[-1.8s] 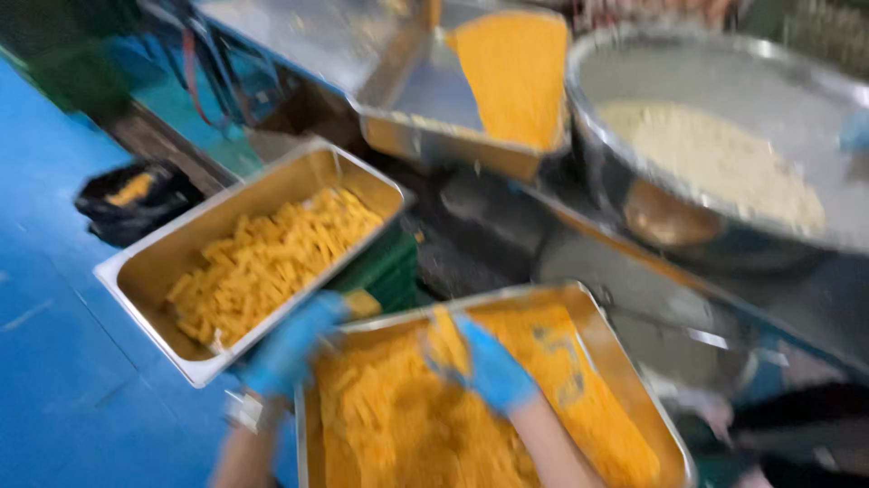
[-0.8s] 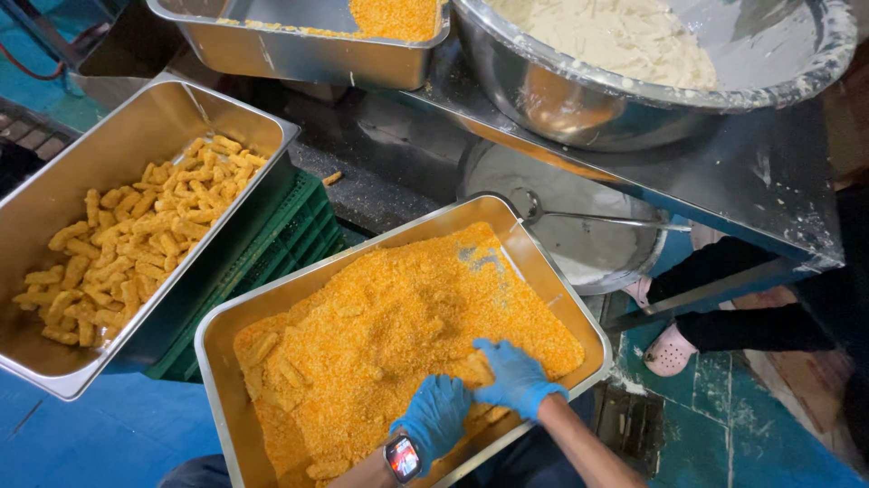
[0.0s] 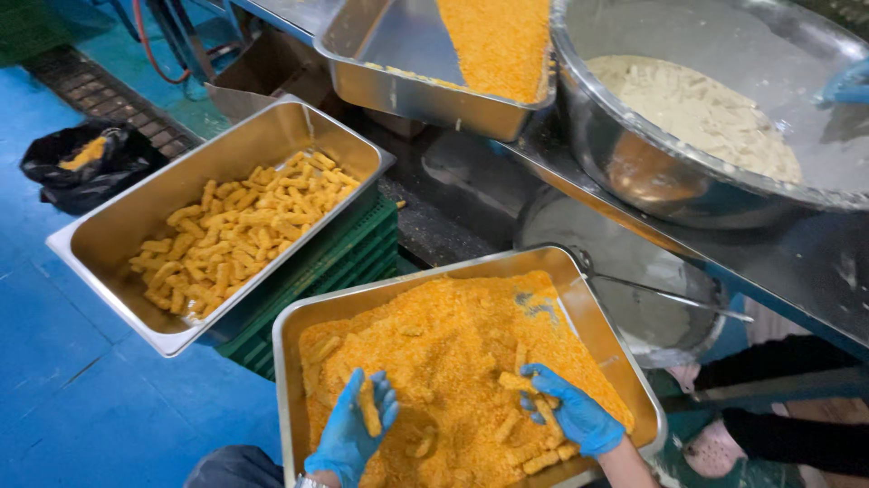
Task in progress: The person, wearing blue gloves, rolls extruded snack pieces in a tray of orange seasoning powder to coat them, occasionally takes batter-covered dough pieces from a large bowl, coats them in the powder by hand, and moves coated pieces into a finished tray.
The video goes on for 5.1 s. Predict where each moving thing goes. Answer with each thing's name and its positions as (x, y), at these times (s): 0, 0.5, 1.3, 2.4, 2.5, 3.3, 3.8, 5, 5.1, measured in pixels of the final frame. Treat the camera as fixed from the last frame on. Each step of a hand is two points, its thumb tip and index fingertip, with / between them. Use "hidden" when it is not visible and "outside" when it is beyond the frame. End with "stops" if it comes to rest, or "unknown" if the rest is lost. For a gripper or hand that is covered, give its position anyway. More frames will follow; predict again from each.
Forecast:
handful of coated snack sticks: (535, 396) (355, 251) hidden hidden hidden hidden hidden hidden hidden
handful of coated snack sticks: hidden hidden hidden (495, 377) (463, 360) hidden hidden hidden hidden
handful of coated snack sticks: hidden hidden hidden (445, 381) (419, 363) hidden hidden hidden hidden
handful of coated snack sticks: hidden hidden hidden hidden hidden hidden hidden (467, 315) (412, 251)
left hand: (356, 377)/(379, 379) (235, 227)/(193, 216) (519, 449)/(510, 433) (430, 363)/(446, 356) (402, 351)/(416, 340) (416, 346)/(411, 320) (400, 342)/(385, 315) (402, 345)/(389, 318) (395, 345)/(374, 319)
right hand: (528, 380)/(513, 372) (405, 249)/(383, 253) (544, 420)/(539, 405) (488, 348)/(471, 339) (463, 338)/(447, 325) (486, 399)/(479, 363) (521, 340)/(521, 317) (468, 281)/(454, 291) (437, 240)/(418, 253)

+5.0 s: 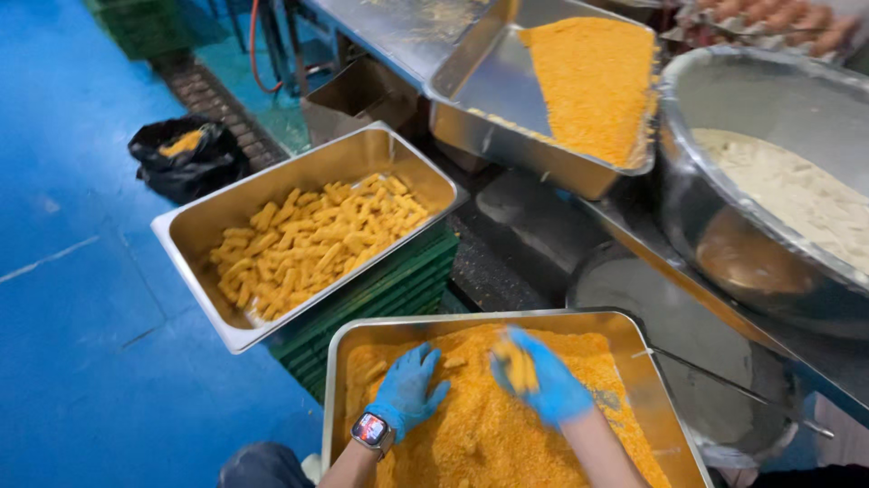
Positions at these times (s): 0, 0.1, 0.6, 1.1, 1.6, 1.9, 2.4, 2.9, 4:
handful of coated snack sticks: (516, 366) (471, 290) hidden hidden hidden hidden hidden hidden hidden
handful of coated snack sticks: hidden hidden hidden (488, 371) (450, 385) (503, 386) (490, 412) (473, 419) hidden
left hand: (443, 382)/(434, 352) (435, 382)/(418, 350) (439, 404)/(425, 376) (472, 460)/(465, 439) (415, 371)/(414, 367) (438, 373)/(445, 371) (458, 373)/(483, 378) (445, 384)/(474, 382) (555, 414)/(544, 395)
right hand: (522, 331)/(505, 337) (499, 284)/(477, 293) (468, 417)/(472, 391) (487, 383)/(489, 367) (444, 400)/(450, 367) (516, 365)/(483, 358) (507, 399)/(484, 391) (478, 444)/(493, 415) (593, 452)/(596, 449)

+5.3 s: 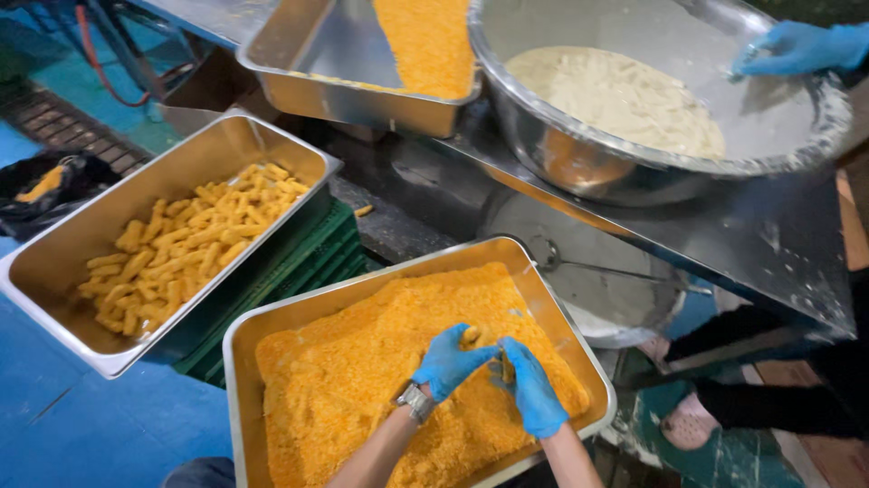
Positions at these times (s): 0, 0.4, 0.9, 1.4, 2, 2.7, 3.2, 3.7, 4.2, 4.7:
handful of coated snack sticks: (471, 336) (448, 351) (129, 213) hidden hidden hidden hidden hidden hidden hidden
handful of coated snack sticks: hidden hidden (449, 377) (430, 407) (474, 386) (469, 441) (349, 287) hidden hidden hidden
left hand: (495, 349)/(480, 339) (435, 327)/(451, 323) (157, 197)/(145, 207) (405, 446)/(389, 411) (410, 470)/(397, 449) (211, 267)/(203, 273) (295, 369)/(289, 350) (350, 392)/(339, 372) (391, 384)/(388, 374) (353, 358)/(353, 346)
right hand: (514, 346)/(500, 343) (469, 352)/(475, 324) (437, 382)/(441, 360) (428, 416)/(426, 396) (451, 408)/(459, 396) (469, 459)/(457, 438) (374, 283)/(356, 290) (421, 428)/(414, 393) (453, 369)/(449, 363) (415, 322)/(416, 312)

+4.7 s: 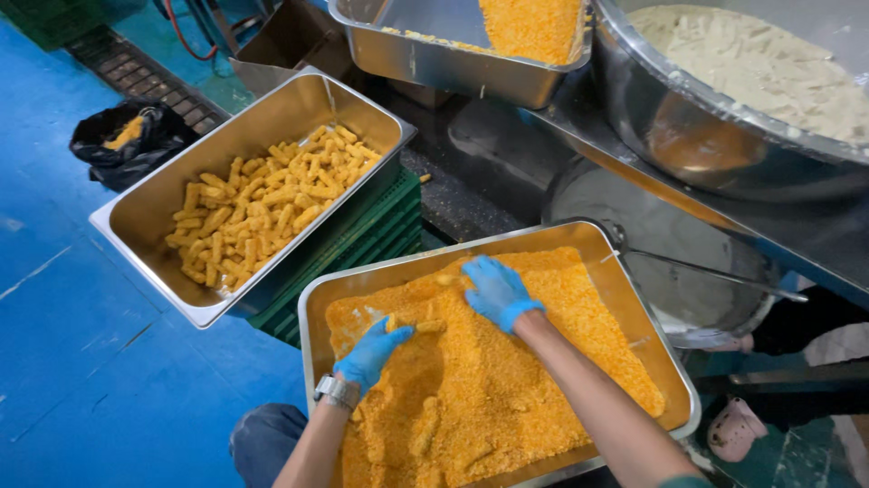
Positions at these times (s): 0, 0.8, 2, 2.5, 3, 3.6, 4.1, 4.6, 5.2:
handful of coated snack sticks: hidden hidden (467, 347) (415, 300) hidden hidden hidden hidden hidden
left hand: (411, 330)/(409, 317) (384, 311)/(372, 299) (301, 204)/(270, 200) (396, 378)/(393, 378) (389, 424)/(384, 390) (389, 402)/(392, 370) (463, 385)/(441, 375) (429, 350)/(443, 353) (290, 253)/(263, 245)
right hand: (474, 301)/(475, 290) (438, 309)/(442, 301) (459, 315)/(441, 322) (400, 298)/(415, 297) (384, 274)/(397, 275) (475, 396)/(465, 384) (524, 395)/(523, 361) (514, 372)/(504, 370) (405, 208)/(393, 223)

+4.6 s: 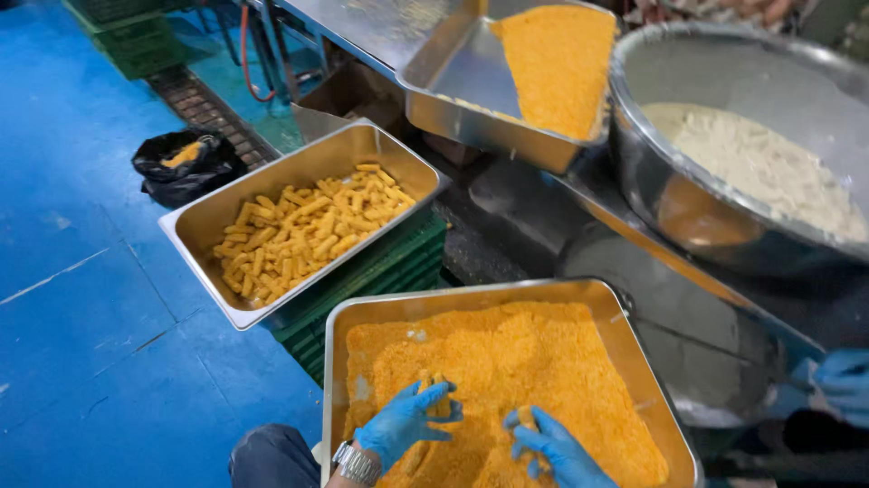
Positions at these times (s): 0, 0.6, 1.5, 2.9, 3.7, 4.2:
left hand: (438, 385)/(450, 390) (324, 274)/(300, 264) (431, 417)/(427, 424) (455, 393)/(458, 375) (471, 392)/(472, 362) (449, 387)/(448, 378)
right hand: (518, 418)/(507, 416) (434, 246)/(421, 259) (514, 404)/(504, 408) (471, 399)/(466, 392) (491, 415)/(494, 382) (511, 429)/(510, 405)

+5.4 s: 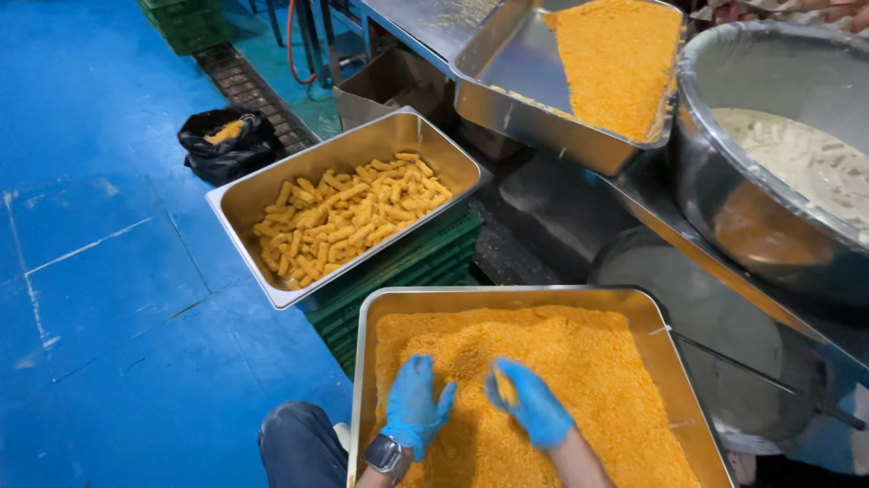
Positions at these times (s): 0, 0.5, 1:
left hand: (462, 390)/(442, 356) (454, 424)/(449, 399) (438, 477)/(444, 447)
right hand: (507, 350)/(493, 350) (448, 390)/(447, 373) outside/(482, 470)

